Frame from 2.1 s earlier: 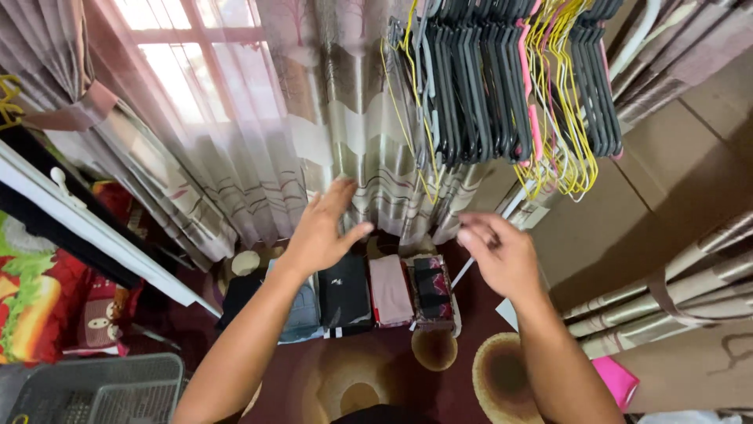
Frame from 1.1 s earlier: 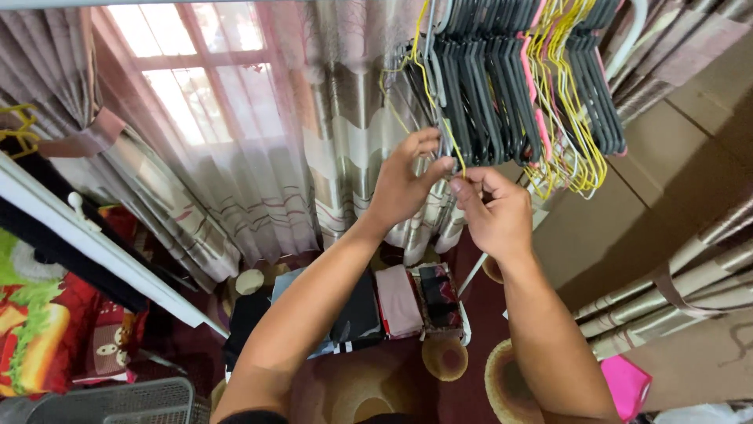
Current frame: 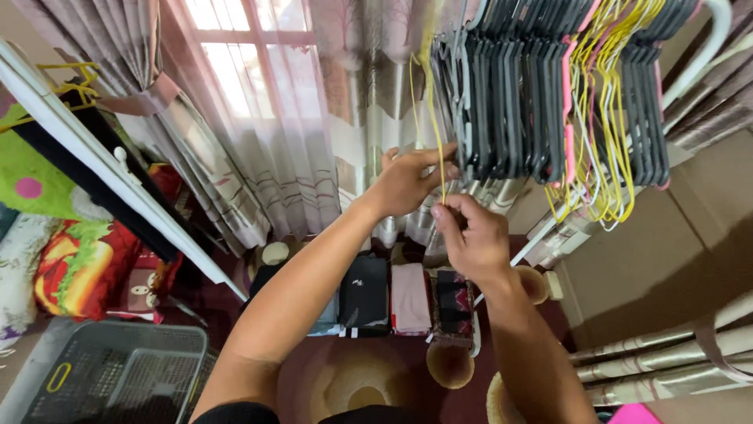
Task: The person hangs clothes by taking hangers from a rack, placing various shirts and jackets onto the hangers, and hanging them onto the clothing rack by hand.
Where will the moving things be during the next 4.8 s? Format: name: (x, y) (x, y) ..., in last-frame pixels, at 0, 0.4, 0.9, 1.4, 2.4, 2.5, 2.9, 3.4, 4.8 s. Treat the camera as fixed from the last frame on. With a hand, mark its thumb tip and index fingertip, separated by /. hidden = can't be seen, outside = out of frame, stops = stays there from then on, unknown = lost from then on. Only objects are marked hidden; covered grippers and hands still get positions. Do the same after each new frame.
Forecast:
yellow wire hanger: (431, 106) (373, 100) (272, 165) (78, 423) outside outside outside outside (230, 410)
left hand: (453, 173)/(456, 148) (376, 161)/(384, 149) (248, 267)/(244, 256) outside outside outside outside outside outside
right hand: (435, 208)/(438, 205) (388, 205)/(392, 196) (316, 269)/(310, 238) (235, 399)/(212, 373) outside outside outside outside (236, 369)/(227, 368)

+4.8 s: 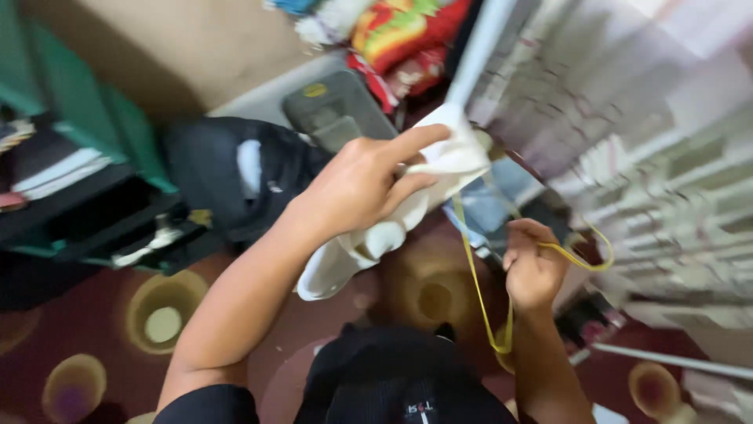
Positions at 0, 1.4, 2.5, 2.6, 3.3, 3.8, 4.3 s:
yellow wire hanger: (500, 259) (609, 232) (525, 160) (510, 152) (457, 147) (410, 144) (361, 158)
white knit cardigan: (400, 212) (568, 147) (468, 205) (463, 207) (454, 216) (427, 211) (404, 208)
left hand: (428, 182)/(439, 134) (446, 253)/(444, 238) (460, 198)/(454, 183) (454, 197)/(447, 186) (449, 187)/(436, 173) (419, 183)/(413, 173) (372, 185)/(366, 173)
right hand: (520, 235)/(517, 227) (642, 198)/(648, 204) (501, 158)/(513, 152) (476, 165)/(482, 158) (444, 160)/(438, 141) (573, 121)/(600, 66) (441, 224)/(443, 227)

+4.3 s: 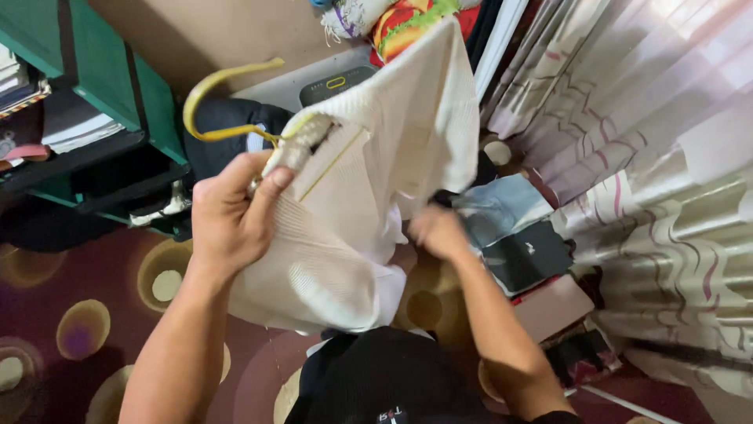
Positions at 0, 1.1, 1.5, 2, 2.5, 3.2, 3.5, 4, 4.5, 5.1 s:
yellow wire hanger: (280, 141) (279, 155) (263, 177) (362, 177) (422, 147) (505, 168) (549, 193) (602, 218) (625, 255) (635, 159)
white knit cardigan: (353, 200) (334, 204) (320, 226) (345, 194) (368, 202) (427, 208) (460, 230) (480, 240) (495, 258) (503, 196)
left hand: (288, 169)/(286, 158) (281, 185)/(281, 175) (275, 198)/(273, 189) (356, 211)/(348, 192) (408, 255)/(405, 219) (438, 227)/(425, 193) (473, 198)/(463, 150) (460, 187)/(434, 134) (423, 132)/(401, 107) (386, 315)/(400, 311)
right hand: (413, 224)/(416, 228) (375, 194)/(401, 161) (331, 210)/(332, 205) (329, 191)/(346, 137) (408, 118)/(392, 110) (520, 139)/(485, 131) (589, 163)/(528, 149) (667, 194)/(583, 171) (684, 225)/(591, 209) (697, 131)/(619, 107)

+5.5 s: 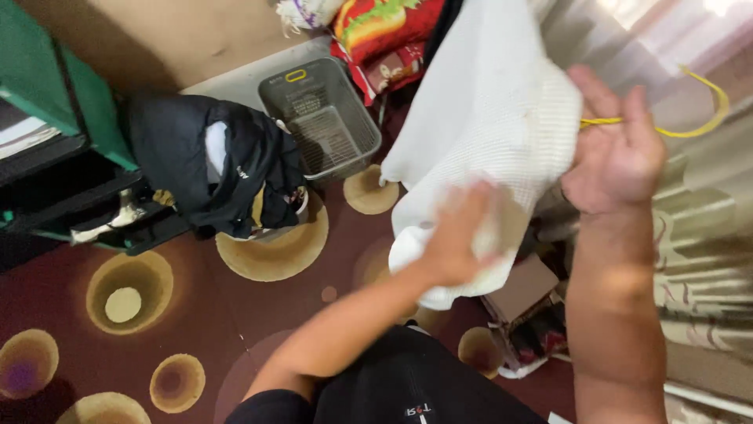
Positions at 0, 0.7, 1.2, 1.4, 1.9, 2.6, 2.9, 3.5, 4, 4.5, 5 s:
yellow wire hanger: (585, 122) (562, 131) (528, 186) (555, 209) (532, 199) (476, 191) (464, 186) (463, 198) (471, 140) (490, 128) (484, 112)
white knit cardigan: (482, 147) (476, 188) (462, 237) (469, 241) (451, 238) (423, 230) (412, 227) (406, 245) (396, 191) (420, 175) (442, 153)
left hand: (481, 251)/(477, 204) (493, 353)/(512, 322) (433, 122)/(427, 80) (376, 128)/(358, 112) (411, 161)/(378, 115) (373, 185)/(343, 144) (349, 162)/(321, 129) (324, 165)/(284, 139) (429, 319)/(441, 297) (442, 271)/(449, 259) (423, 209)/(419, 198)
right hand: (642, 93)/(573, 68) (628, 91)/(577, 72) (581, 146)/(522, 131) (612, 169)/(548, 154) (584, 158)/(521, 145) (505, 142)/(455, 139) (494, 140)/(444, 136) (489, 154)/(442, 148) (514, 98)/(475, 85) (538, 94)/(506, 72) (508, 82)/(492, 62)

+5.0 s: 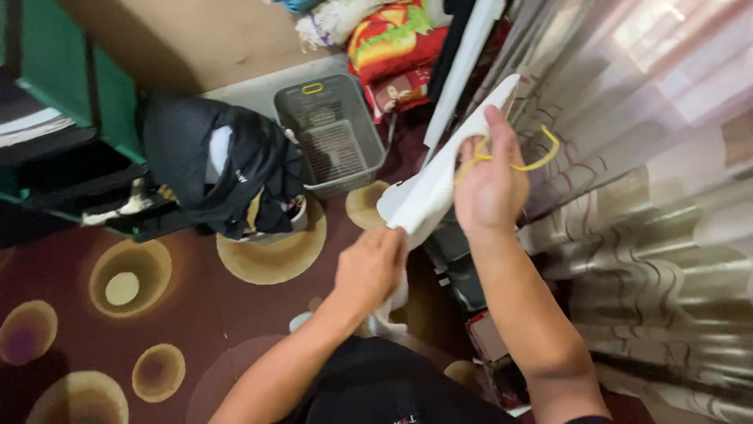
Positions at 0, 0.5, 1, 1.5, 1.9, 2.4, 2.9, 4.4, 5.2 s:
yellow wire hanger: (476, 159) (465, 81) outside outside outside outside outside outside outside
white knit cardigan: (429, 194) (419, 145) (499, 49) outside (561, 2) (549, 9) outside (529, 3) (508, 18)
left hand: (404, 248)/(401, 236) (388, 128)/(380, 123) outside outside outside outside outside (519, 15)/outside (459, 168)/(473, 151)
right hand: (504, 133)/(491, 109) (475, 83)/(496, 40) outside outside outside outside outside (575, 7)/(584, 3) (516, 160)/(540, 146)

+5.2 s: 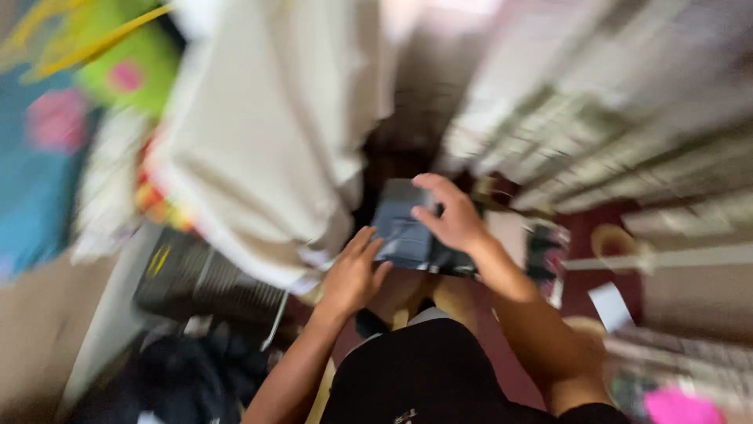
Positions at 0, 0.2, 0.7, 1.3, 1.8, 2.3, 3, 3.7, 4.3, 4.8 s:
light grey plastic hanger: hidden hidden outside outside (733, 82) (376, 403) outside outside outside outside
black jacket: (171, 383) (171, 383) (171, 383) (171, 383) (171, 383) (171, 383) (171, 383) (171, 383) (159, 414) outside
left hand: (387, 264)/(378, 238) (448, 263)/(449, 235) (739, 226)/(727, 201) (737, 168)/(730, 142) (624, 185)/(626, 176) outside outside outside outside outside
right hand: (416, 211)/(418, 180) (503, 232)/(518, 197) (727, 304)/outside (710, 317)/(749, 283) (646, 301)/(665, 264) (457, 365)/(432, 342) outside outside outside outside

